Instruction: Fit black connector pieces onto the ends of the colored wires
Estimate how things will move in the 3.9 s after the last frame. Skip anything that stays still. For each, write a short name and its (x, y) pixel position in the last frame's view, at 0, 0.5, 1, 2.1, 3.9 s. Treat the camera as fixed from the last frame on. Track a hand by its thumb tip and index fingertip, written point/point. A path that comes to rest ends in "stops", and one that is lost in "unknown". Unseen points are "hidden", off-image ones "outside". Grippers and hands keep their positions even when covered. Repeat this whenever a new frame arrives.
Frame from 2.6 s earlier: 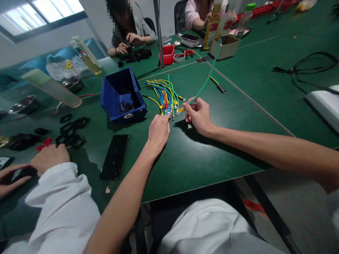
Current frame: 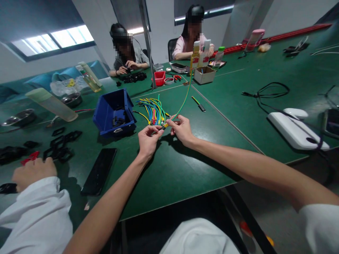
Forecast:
long green-yellow wire with ring terminal: (188, 94) (187, 99) (189, 104) (186, 106) (184, 105)
left hand: (163, 132)/(158, 133) (161, 132)/(157, 129) (160, 130)/(159, 127) (161, 134)/(161, 128) unknown

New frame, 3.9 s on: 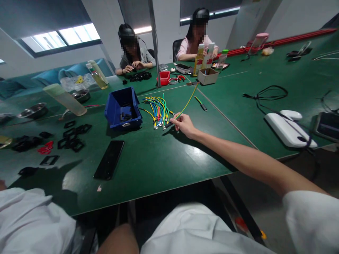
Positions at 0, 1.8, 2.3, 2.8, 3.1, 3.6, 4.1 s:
long green-yellow wire with ring terminal: (188, 103) (190, 102) (190, 102) (184, 98) (182, 96) (182, 98) (181, 95)
black connector sleeve: (169, 125) (171, 123) (172, 126) (178, 121) (180, 117) (186, 120) hidden
right hand: (169, 119)/(174, 121) (172, 117)/(174, 112) (172, 118)/(177, 113) (179, 113)/(184, 103) (181, 110)/(183, 103) (185, 112)/(186, 104) (193, 108)/(191, 101)

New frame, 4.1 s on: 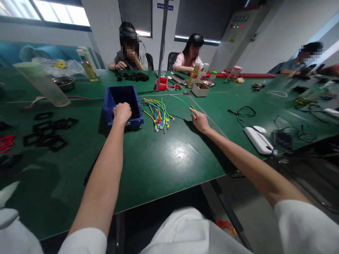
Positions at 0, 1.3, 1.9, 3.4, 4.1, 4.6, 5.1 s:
long green-yellow wire with ring terminal: (183, 102) (184, 105) (190, 106) (191, 105) (190, 105) (189, 106) (188, 106)
right hand: (192, 116)/(190, 109) (194, 112)/(190, 110) (198, 110)/(196, 108) (200, 112)/(198, 111) (196, 112)/(196, 111) unknown

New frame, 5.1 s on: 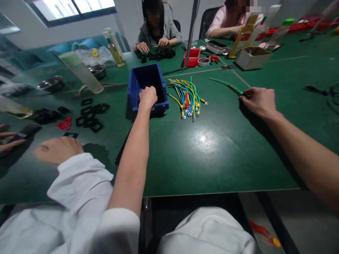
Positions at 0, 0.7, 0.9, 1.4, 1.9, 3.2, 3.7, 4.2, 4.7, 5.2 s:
long green-yellow wire with ring terminal: (227, 85) (223, 84) (223, 84) (223, 84) (223, 84) (223, 84) (223, 84) (223, 84) (221, 84) (213, 85)
short green-yellow wire with ring terminal: (234, 88) (234, 88) (234, 88) (234, 88) (234, 88) (234, 88) (234, 88) (234, 88) (228, 87) (221, 86)
black connector sleeve: hidden hidden hidden hidden (242, 100) (242, 100) (242, 100) (242, 100) (232, 100) (219, 101)
left hand: (152, 97)/(154, 94) (155, 98)/(154, 93) (155, 98)/(154, 93) (157, 97)/(154, 94) (158, 97)/(154, 95) (155, 97)/(155, 93) (154, 95)/(151, 92) (151, 84)/(144, 84) (219, 107)/(209, 109) (217, 107)/(213, 106)
right hand: (239, 97)/(241, 95) (231, 96)/(231, 91) (226, 97)/(225, 95) (221, 95)/(218, 94) (218, 97)/(217, 94) unknown

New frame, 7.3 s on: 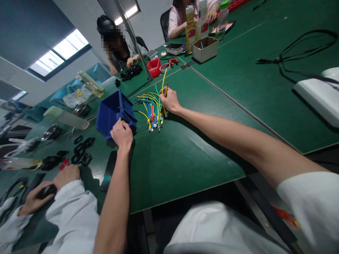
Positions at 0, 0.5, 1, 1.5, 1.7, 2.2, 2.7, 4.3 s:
long green-yellow wire with ring terminal: (163, 83) (157, 100) hidden hidden hidden hidden hidden hidden
left hand: (124, 124)/(127, 123) (163, 124)/(157, 115) (163, 126)/(157, 117) (161, 125)/(159, 117) (160, 124)/(160, 119) (156, 123)/(157, 121) (152, 123)/(156, 120) (152, 124)/(152, 123)
right hand: (161, 95)/(159, 94) (158, 103)/(158, 101) (155, 106)/(154, 104) (152, 107)/(148, 104) (152, 108)/(148, 105) (147, 109)/(147, 110) (146, 110)/(147, 110) unknown

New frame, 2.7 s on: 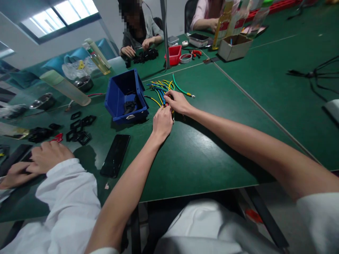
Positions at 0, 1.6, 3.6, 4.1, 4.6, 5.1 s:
left hand: (169, 112)/(174, 109) (168, 113)/(167, 112) (161, 111)/(164, 108) (162, 112)/(166, 111) unknown

